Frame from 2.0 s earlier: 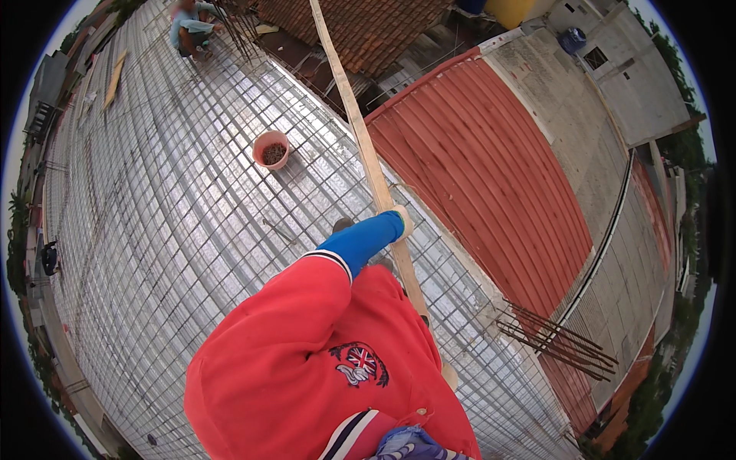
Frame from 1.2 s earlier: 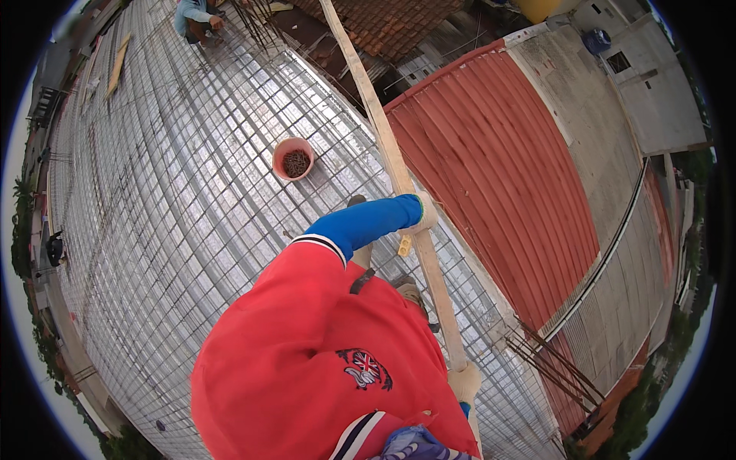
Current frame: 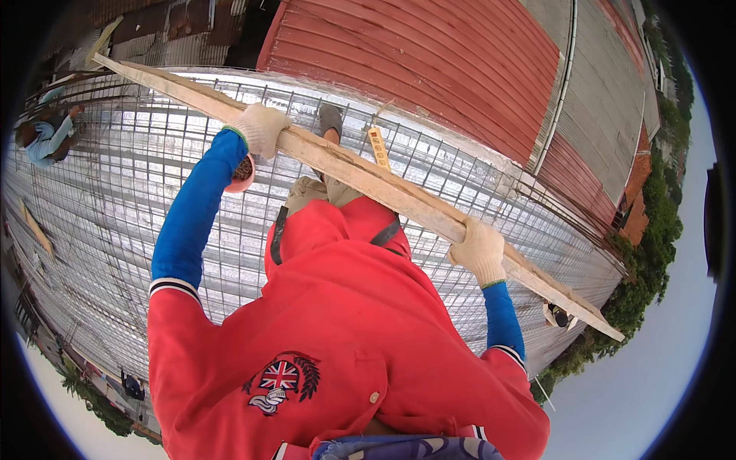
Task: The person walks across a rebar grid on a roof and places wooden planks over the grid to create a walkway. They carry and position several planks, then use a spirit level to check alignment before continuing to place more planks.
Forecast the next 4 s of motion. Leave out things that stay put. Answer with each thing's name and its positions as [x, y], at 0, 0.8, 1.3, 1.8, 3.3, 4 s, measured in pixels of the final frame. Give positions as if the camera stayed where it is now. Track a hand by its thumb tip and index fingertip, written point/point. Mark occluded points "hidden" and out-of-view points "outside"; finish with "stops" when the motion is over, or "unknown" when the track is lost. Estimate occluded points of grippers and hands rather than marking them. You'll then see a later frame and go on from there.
long wooden plank: [366, 178] [356, 176] [371, 194] [384, 202] [453, 270] [495, 268]
left hand: [266, 151]/[276, 134] [254, 153]/[263, 134] [275, 167]/[283, 151] [313, 176]/[318, 165] [397, 250]/[398, 233] [456, 269]/[454, 254]
right hand: [458, 252]/[467, 235] [441, 253]/[453, 233] [442, 270]/[452, 253] [459, 276]/[465, 259] [488, 312]/[491, 294] [521, 295]/[523, 281]

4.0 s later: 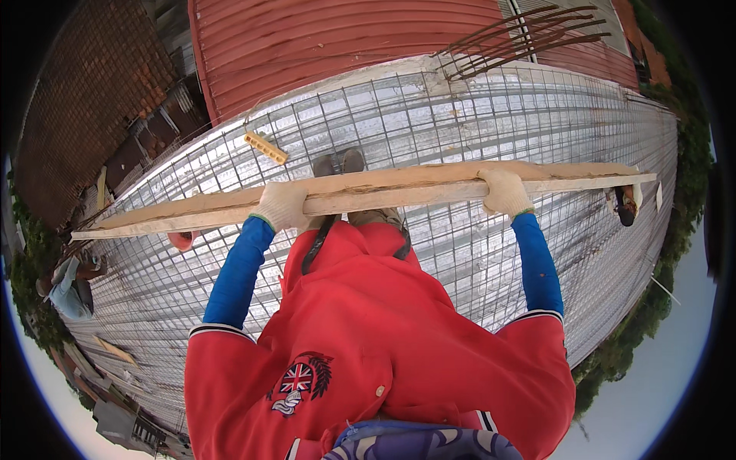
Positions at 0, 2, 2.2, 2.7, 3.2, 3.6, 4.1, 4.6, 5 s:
long wooden plank: [385, 187] [396, 183] [394, 187] [400, 189] [391, 181] [379, 183] [378, 182] [367, 175] [379, 199]
left hand: [303, 221]/[295, 204] [376, 200]/[372, 191] [372, 203]/[367, 195] [363, 214]/[359, 205] [370, 210]/[363, 195] [403, 289]/[390, 282] [439, 254]/[426, 250] [458, 246]/[446, 243] [457, 253]/[447, 249]
right hand: [490, 204]/[481, 181] [494, 161]/[484, 148] [491, 163]/[482, 150] [475, 173]/[467, 162] [474, 166]/[464, 155] [474, 166]/[462, 154] [471, 167]/[459, 155] [471, 157]/[457, 145] [474, 190]/[467, 179]

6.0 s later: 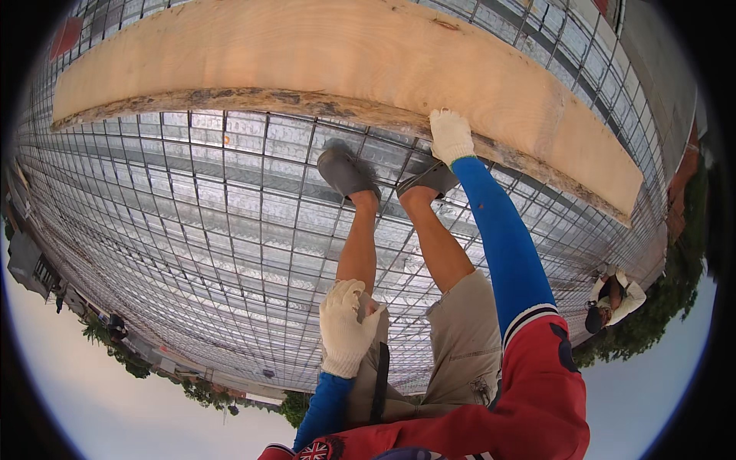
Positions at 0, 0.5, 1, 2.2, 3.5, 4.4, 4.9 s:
long wooden plank: [351, 60] [336, 47] [179, 30] stops
left hand: [374, 304]/[361, 286] [403, 294]/[387, 280] [375, 297]/[347, 284] [192, 246]/[199, 253] unknown
right hand: [439, 131]/[438, 120] [439, 154]/[444, 130] [485, 250]/[501, 237] [608, 130]/[611, 114] unknown

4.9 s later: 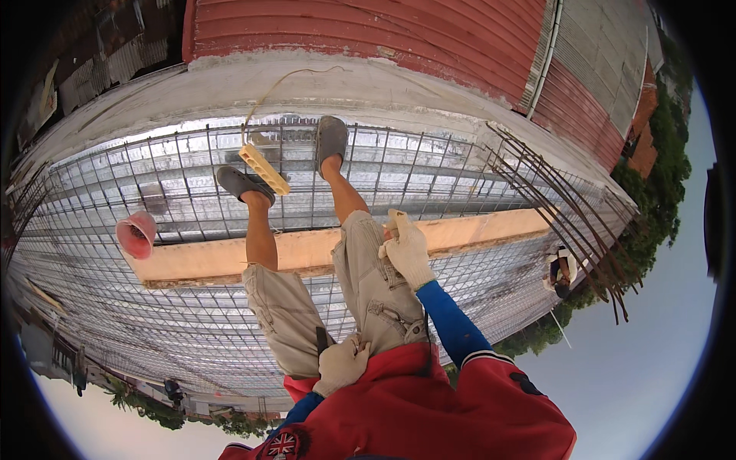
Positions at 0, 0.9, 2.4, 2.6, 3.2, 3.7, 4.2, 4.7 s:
left hand: [366, 344]/[358, 342] [247, 181]/[237, 177] [243, 135]/[243, 134] [248, 131]/[249, 132] [254, 130]/[249, 122] stops
right hand: [390, 239]/[388, 213] [305, 145]/[302, 136] [259, 121]/[261, 122] [261, 118]/[259, 117] [261, 115]/[256, 111] [254, 139]/[260, 138] [257, 138]/[264, 136] [257, 111]/[259, 104]

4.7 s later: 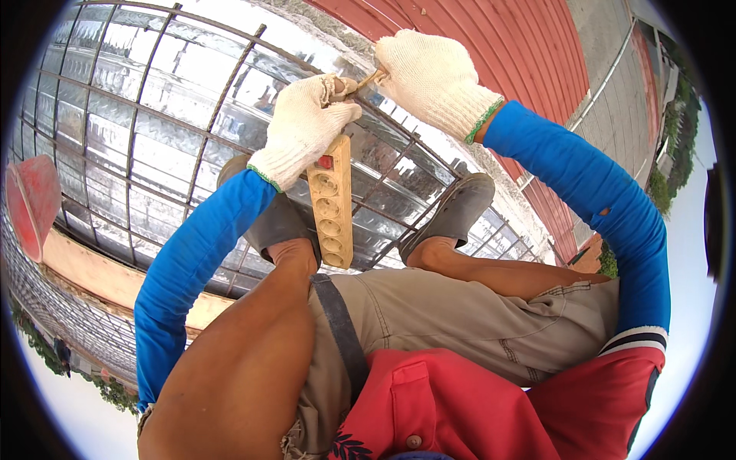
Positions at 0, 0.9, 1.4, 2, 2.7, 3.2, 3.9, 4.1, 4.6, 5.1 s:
yellow power strip: [331, 200] [337, 190] [386, 173] [424, 174] [461, 108] [454, 105] [463, 83] [462, 88] [442, 72] [451, 78]
left hand: [356, 108]/[354, 90] [366, 92]/[364, 85] [388, 52]/[387, 53] [380, 49]/[381, 53] [398, 108]/[381, 105] [425, 174]/[413, 168] [473, 86]/[440, 83] [482, 90]/[453, 97] [455, 88]/[435, 80] [432, 87]/[430, 70]
right hand: [389, 78]/[399, 69] [425, 154]/[428, 131] [405, 226]/[392, 185] [468, 174]/[426, 172] [473, 113]/[455, 100] [475, 110]/[451, 96] [478, 85]/[455, 77] [473, 94]/[452, 85] [459, 135]/[481, 122] [481, 258]/[498, 246]

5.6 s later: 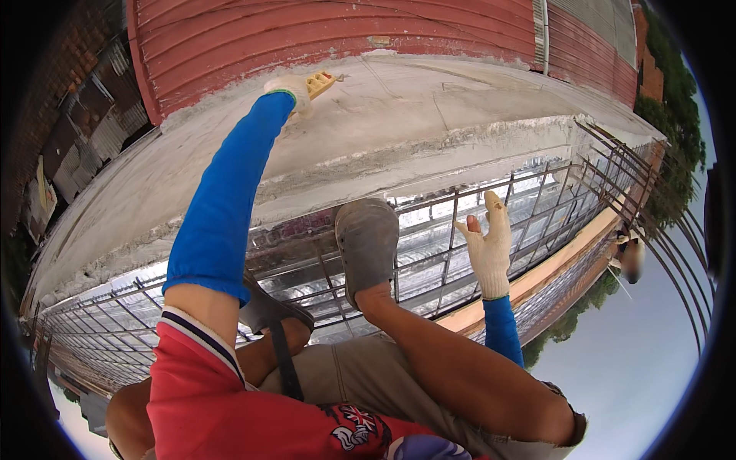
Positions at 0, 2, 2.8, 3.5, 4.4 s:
yellow power strip: [315, 86] [333, 97] [308, 96] [306, 86] [325, 84]
left hand: [305, 113]/[298, 96] [344, 121]/[322, 109] [319, 115]/[304, 105] [314, 110]/[298, 99] [323, 103]/[313, 93]
right hand: [465, 223]/[486, 195] [442, 101]/[450, 84] [483, 226]/[500, 194] [479, 246]/[495, 211] [442, 295]/[451, 270]

